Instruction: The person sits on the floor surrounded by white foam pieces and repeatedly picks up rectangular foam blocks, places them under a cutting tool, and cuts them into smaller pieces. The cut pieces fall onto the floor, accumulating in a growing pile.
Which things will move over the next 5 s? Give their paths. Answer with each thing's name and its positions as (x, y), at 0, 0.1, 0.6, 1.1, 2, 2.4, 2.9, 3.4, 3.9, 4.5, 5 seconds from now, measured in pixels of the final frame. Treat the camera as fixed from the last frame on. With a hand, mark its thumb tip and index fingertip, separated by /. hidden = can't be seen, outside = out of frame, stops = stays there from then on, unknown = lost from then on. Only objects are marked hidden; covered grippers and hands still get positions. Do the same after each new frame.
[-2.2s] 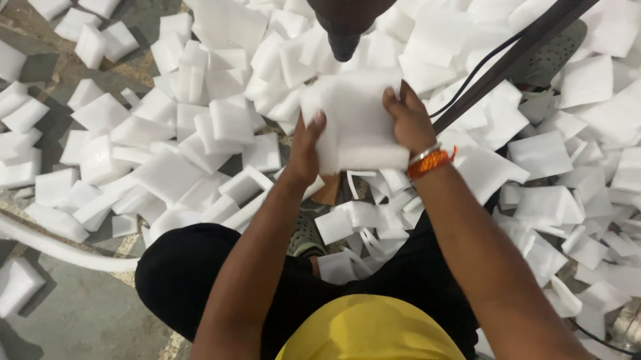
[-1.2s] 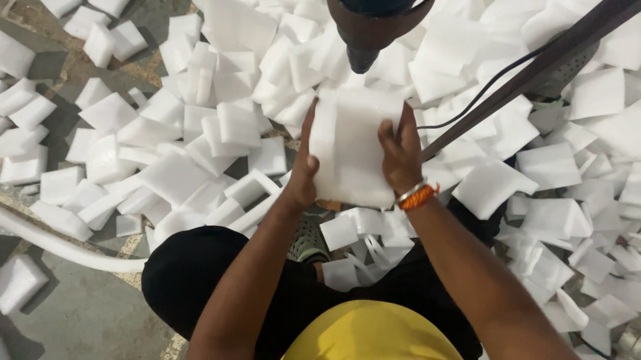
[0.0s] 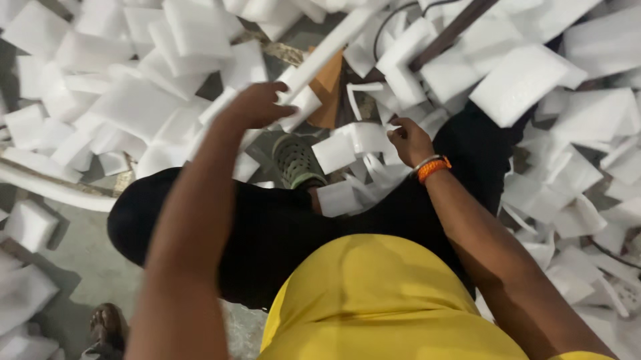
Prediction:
L-shaped white foam piece: (523, 82) (523, 82) outside (614, 70) hidden hidden (401, 114) (349, 96) (275, 57) outside (270, 27)
small flat white foam slab: (299, 101) (298, 94) (319, 105) (335, 107) (347, 133) (338, 112) (349, 145) (343, 152) stops
left hand: (287, 114)/(279, 93) (317, 123)/(308, 99) (323, 127)/(295, 95) (333, 128)/(314, 106) (346, 134)/(336, 84) (351, 116)/(317, 85) (345, 96)/(333, 82) (324, 90)/(292, 85) (315, 101)/(319, 86) outside (305, 75)/(317, 65)
right hand: (388, 133)/(393, 123) (390, 134)/(395, 124) (546, 96)/(582, 88) (559, 100)/(580, 85) (411, 157)/(461, 90) (403, 151)/(445, 85) (399, 162)/(411, 145) (440, 117)/(450, 71) (448, 43)/(450, 4) outside (410, 13)/outside

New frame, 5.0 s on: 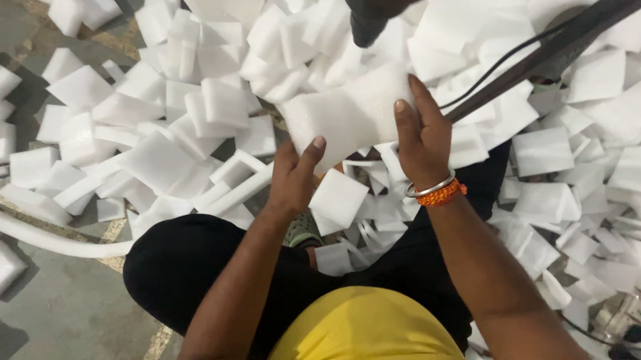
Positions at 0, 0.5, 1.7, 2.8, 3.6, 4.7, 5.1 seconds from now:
L-shaped white foam piece: (349, 113) (369, 156) (429, 162) (387, 139) (389, 70) (387, 161) (384, 135)
small flat white foam slab: (338, 201) (338, 201) (353, 168) (340, 142) (339, 66) (345, 157) (344, 137)
left hand: (319, 138)/(325, 131) (321, 163)/(329, 156) (358, 167)/(332, 145) (338, 132)/(342, 116) (312, 30)/(329, 5) (362, 199)/(326, 125) (352, 156)/(329, 119)
right hand: (400, 103)/(409, 77) (444, 151)/(413, 114) (435, 184)/(445, 157) (407, 130)/(406, 103) (408, 44)/(415, 11) (436, 129)/(401, 122) (409, 147)/(417, 115)

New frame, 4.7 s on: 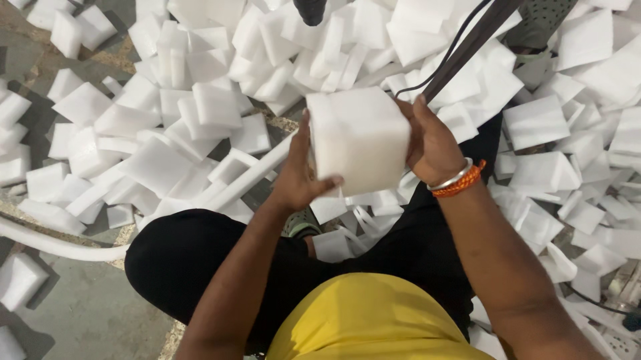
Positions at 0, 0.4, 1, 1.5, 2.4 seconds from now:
L-shaped white foam piece: (367, 142) (362, 117) (356, 52) (360, 35) (358, 126)
small flat white foam slab: (320, 140) (321, 122) (309, 62) (307, 46) (318, 133)
left hand: (342, 180)/(307, 113) (332, 140)/(311, 107) (301, 70)/(294, 43) (280, 36)/(290, 7) (332, 173)/(301, 111)
right hand: (410, 106)/(379, 104) (386, 127)/(394, 95) (378, 57)/(383, 28) (375, 27)/outside (386, 127)/(379, 112)

